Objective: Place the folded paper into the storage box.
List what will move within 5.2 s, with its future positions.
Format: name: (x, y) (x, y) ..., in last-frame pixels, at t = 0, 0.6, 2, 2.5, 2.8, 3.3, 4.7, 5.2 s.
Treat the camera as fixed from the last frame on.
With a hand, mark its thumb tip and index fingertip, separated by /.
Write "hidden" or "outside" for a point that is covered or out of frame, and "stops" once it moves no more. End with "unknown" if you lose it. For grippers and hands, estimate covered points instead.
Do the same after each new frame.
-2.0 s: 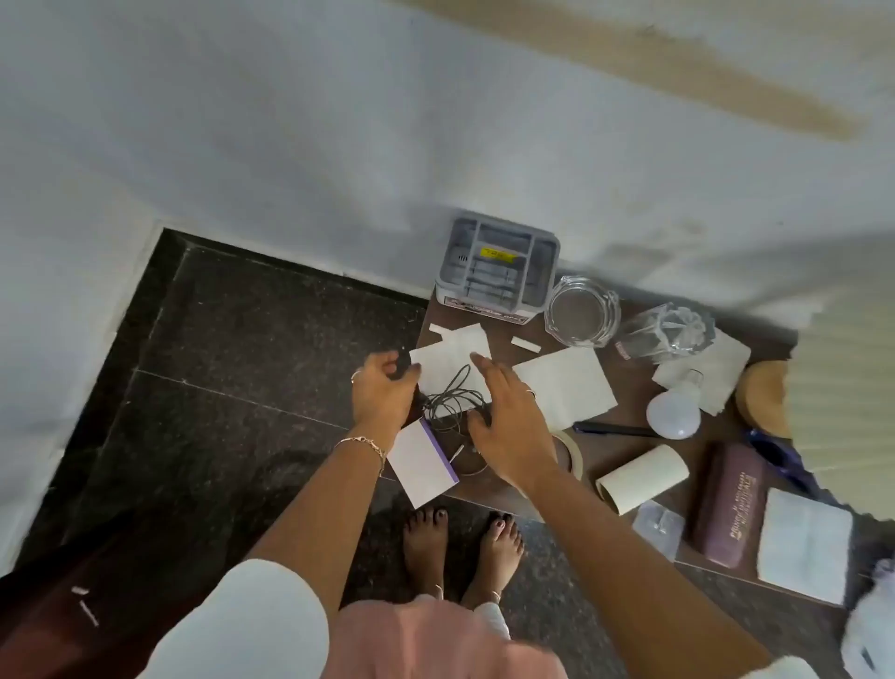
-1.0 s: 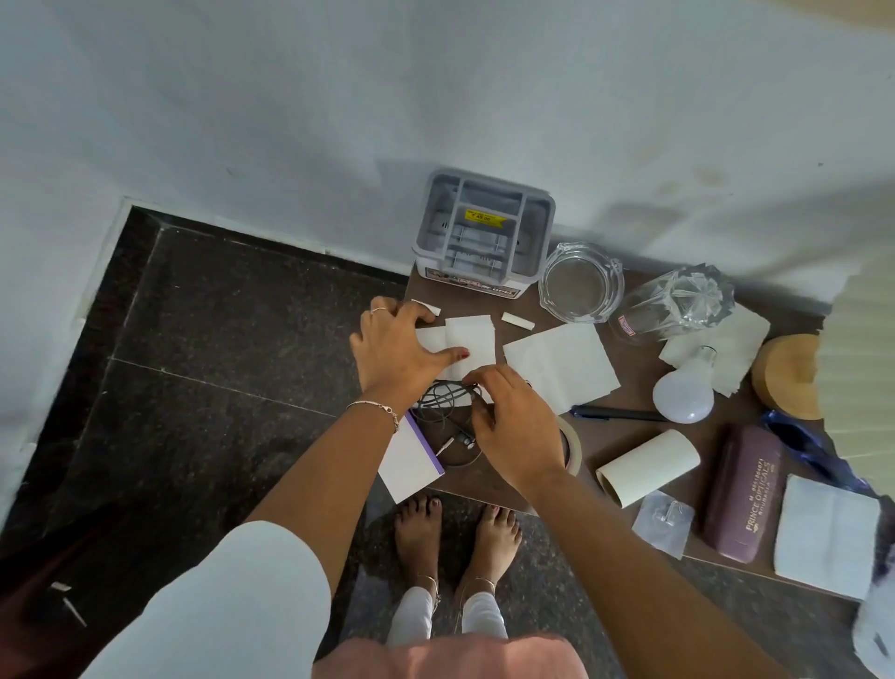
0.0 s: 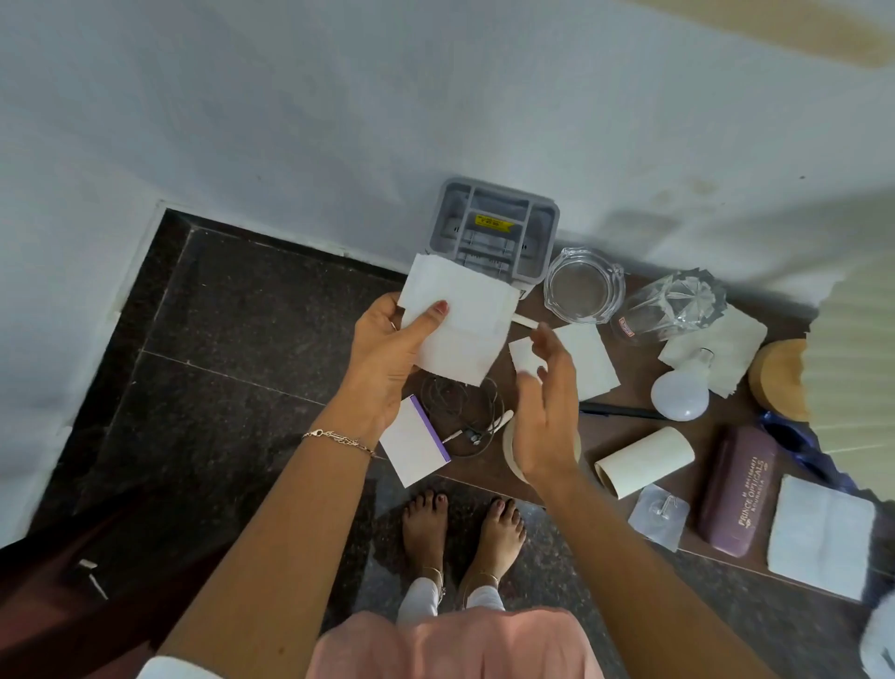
white paper napkin: (459, 318) (488, 367) (493, 367) (493, 379) (491, 376) (484, 369) (484, 385) (483, 367)
left hand: (444, 307)/(426, 294) (452, 314)/(475, 333) (442, 341)/(450, 345) (456, 337)/(464, 342) (474, 363)/(465, 350) (461, 342)/(456, 349) (449, 347)/(440, 322) (431, 338)/(474, 342)
right hand: (523, 370)/(529, 330) (515, 359)/(508, 351) (516, 361)/(517, 340) (501, 370)/(514, 343) (498, 369)/(505, 342) (497, 370)/(507, 343) (506, 366)/(499, 348) (531, 350)/(505, 341)

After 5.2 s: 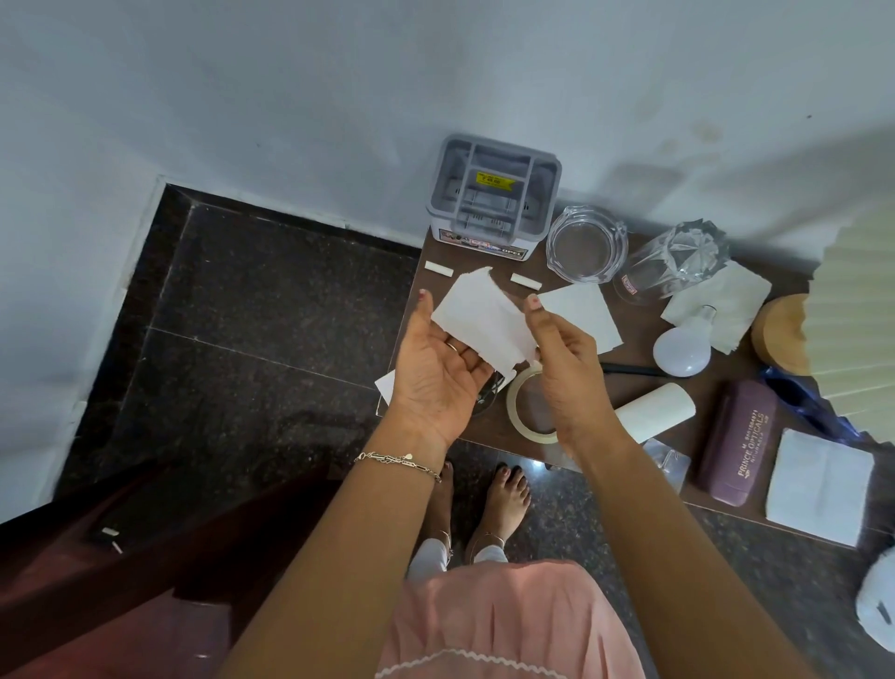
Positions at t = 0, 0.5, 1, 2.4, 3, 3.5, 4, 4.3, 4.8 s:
white paper napkin: (485, 321) (481, 313) (499, 219) (501, 178) (494, 151) stops
white paper napkin: (583, 315) (583, 315) (583, 315) (583, 315) (583, 315) (583, 315) (586, 312) (578, 311) (592, 297)
left hand: (433, 293)/(476, 298) (489, 312)/(488, 294) (492, 227)/(479, 232) (505, 200)/(490, 137) (483, 153)/(472, 138) (553, 321)/(531, 305) (551, 332)/(547, 313) (549, 326)/(544, 302) (562, 326)/(515, 294)
right hand: (532, 301)/(506, 293) (521, 302)/(502, 283) (529, 236)/(532, 218) (534, 173)/(531, 158) (561, 173)/(553, 154) (608, 345)/(609, 329) (582, 339)/(617, 307) (578, 326)/(588, 329) (588, 310)/(608, 291)

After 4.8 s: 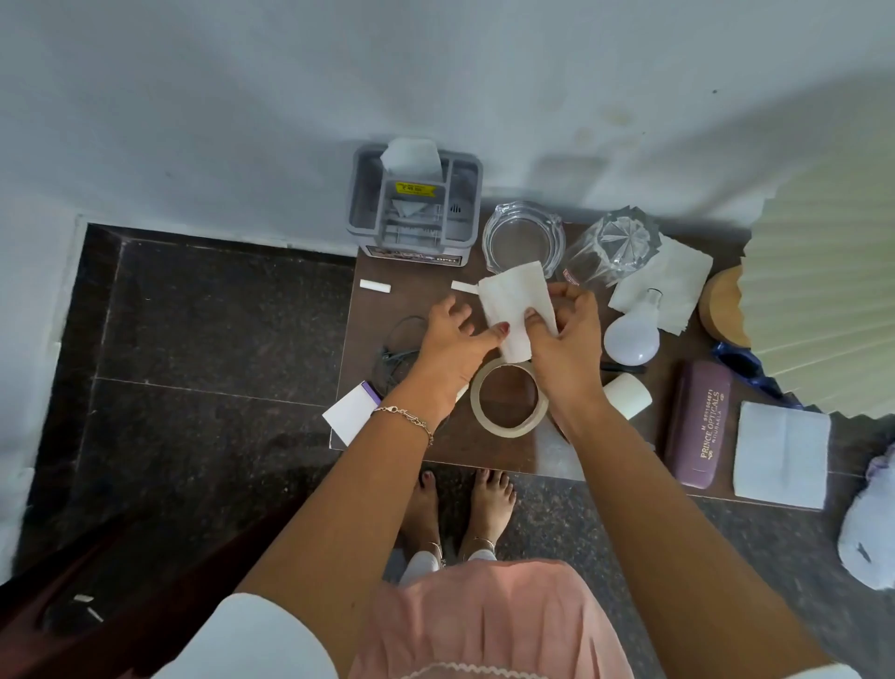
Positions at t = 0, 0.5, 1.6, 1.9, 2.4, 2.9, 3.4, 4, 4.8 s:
white paper napkin: (517, 308) (496, 302) (466, 310) (470, 316) (459, 301) (423, 181) (400, 180) (425, 194) (419, 194)
left hand: (506, 332)/(458, 302) (493, 314)/(482, 296) (427, 271)/(473, 289) (447, 286)/(461, 277) (463, 315)/(455, 308) (413, 202)/(401, 184) (403, 198)/(389, 169) (429, 205)/(421, 178) (613, 414)/(617, 399)
right hand: (529, 313)/(546, 290) (507, 307)/(553, 270) (483, 304)/(482, 292) (471, 311)/(475, 295) (465, 301)/(465, 277) (439, 204)/(436, 196) (431, 191)/(426, 178) (465, 230)/(464, 192) (644, 460)/(656, 443)

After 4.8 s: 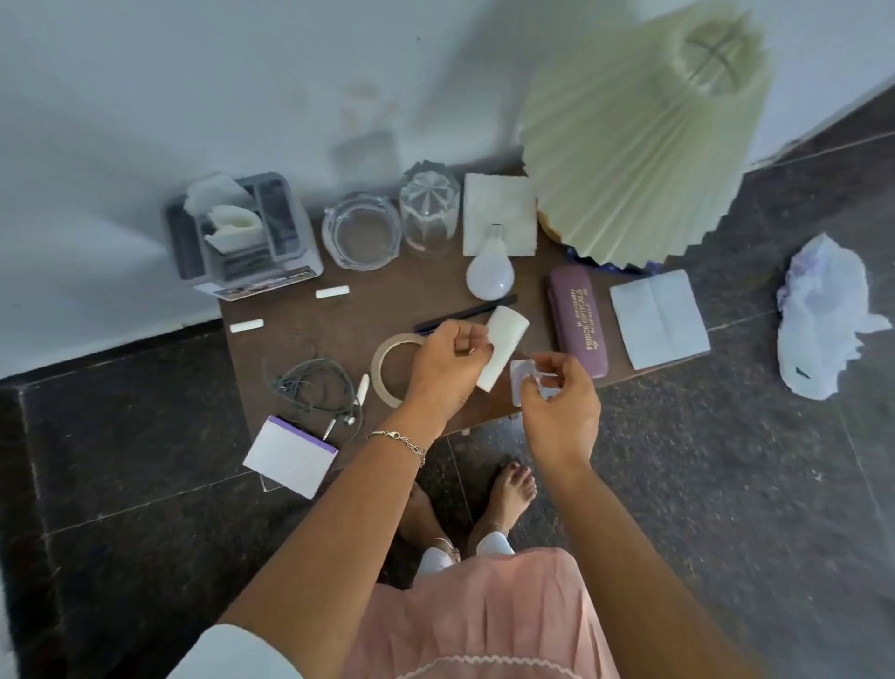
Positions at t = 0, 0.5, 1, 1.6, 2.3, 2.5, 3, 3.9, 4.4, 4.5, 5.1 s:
white paper napkin: (659, 319) (664, 315) (667, 309) (671, 338) (580, 334) (504, 347) (349, 314) (236, 244) (236, 251) (243, 283) (243, 283)
left hand: (488, 346)/(487, 332) (641, 334)/(634, 312) (683, 335)/(632, 300) (672, 334)/(641, 307) (577, 326)/(584, 325) (485, 308)/(529, 326) (338, 315)/(363, 301) (206, 251)/(196, 231) (224, 247)/(207, 226) (242, 251)/(225, 229) (449, 293)/(437, 267)
right hand: (530, 374)/(535, 355) (668, 349)/(708, 334) (675, 337)/(718, 328) (684, 355)/(693, 348) (593, 367)/(602, 339) (512, 388)/(508, 336) (356, 331)/(365, 291) (263, 246)/(253, 236) (292, 252)/(280, 232) (318, 258)/(307, 240) (488, 288)/(495, 254)

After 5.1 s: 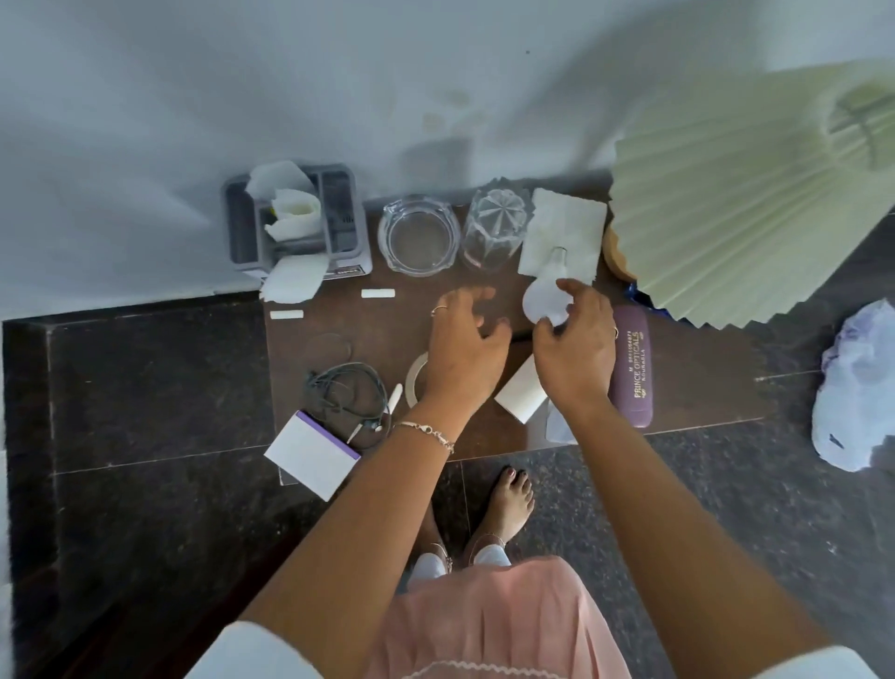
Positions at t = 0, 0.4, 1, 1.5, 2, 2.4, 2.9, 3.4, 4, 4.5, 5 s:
white paper napkin: (564, 234) (564, 234) (556, 248) (560, 253) (562, 306) (493, 325) (411, 346) (353, 360) (271, 287) (262, 227) (261, 217)
white light bulb: (548, 293) (530, 285) (474, 292) (473, 292) (480, 293) (476, 291) stops
left hand: (505, 318)/(497, 288) (544, 318)/(519, 270) (473, 321)/(454, 270) (472, 318)/(451, 270) (479, 311)/(437, 277) (463, 331)/(468, 336) (383, 351)/(382, 345) (285, 350)/(312, 341) (244, 284)/(238, 262) (246, 229)/(239, 200) (226, 207)/(222, 180)
right hand: (546, 319)/(559, 283) (559, 317)/(550, 288) (551, 297)/(558, 283) (578, 282)/(576, 288) (582, 315)/(586, 317) (534, 322)/(519, 320) (438, 341)/(444, 323) (418, 355)/(391, 355) (311, 283)/(296, 259) (300, 227)/(290, 214) (302, 233)/(300, 220)

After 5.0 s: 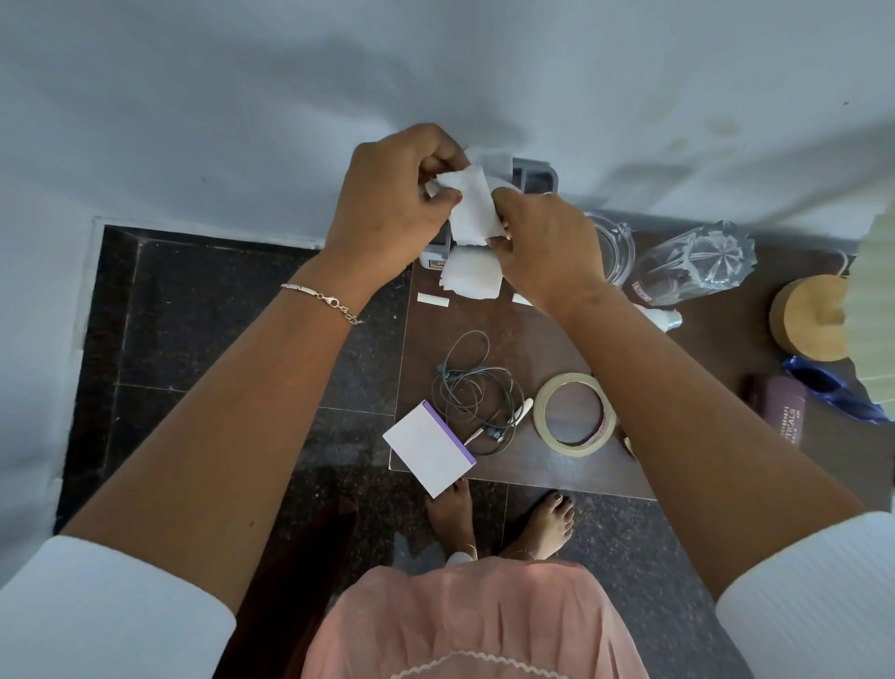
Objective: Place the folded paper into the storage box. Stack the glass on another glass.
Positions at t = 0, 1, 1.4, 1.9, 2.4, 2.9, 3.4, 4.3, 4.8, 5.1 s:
white paper napkin: (473, 204) (483, 240) stops
tall clear drinking glass: (694, 263) (694, 263) (694, 263) (694, 263) (696, 260) (747, 278) (656, 219) (614, 232) stops
left hand: (457, 190)/(460, 161) (468, 233)/(466, 204) (462, 317)/(450, 281) (623, 352)/(620, 306) (655, 341)/(638, 292) (700, 235)/(685, 273) (719, 234)/(650, 159) (627, 274)/(617, 191) (714, 319)/(731, 251) (743, 422)/(754, 375)
right hand: (500, 229)/(498, 214) (514, 255)/(505, 227) (578, 334)/(586, 286) (670, 307)/(772, 273) (681, 271)/(732, 220) (782, 296)/(854, 275) (644, 287)/(683, 234) (609, 276)/(640, 232) (672, 361)/(705, 322) (748, 446)/(783, 417)

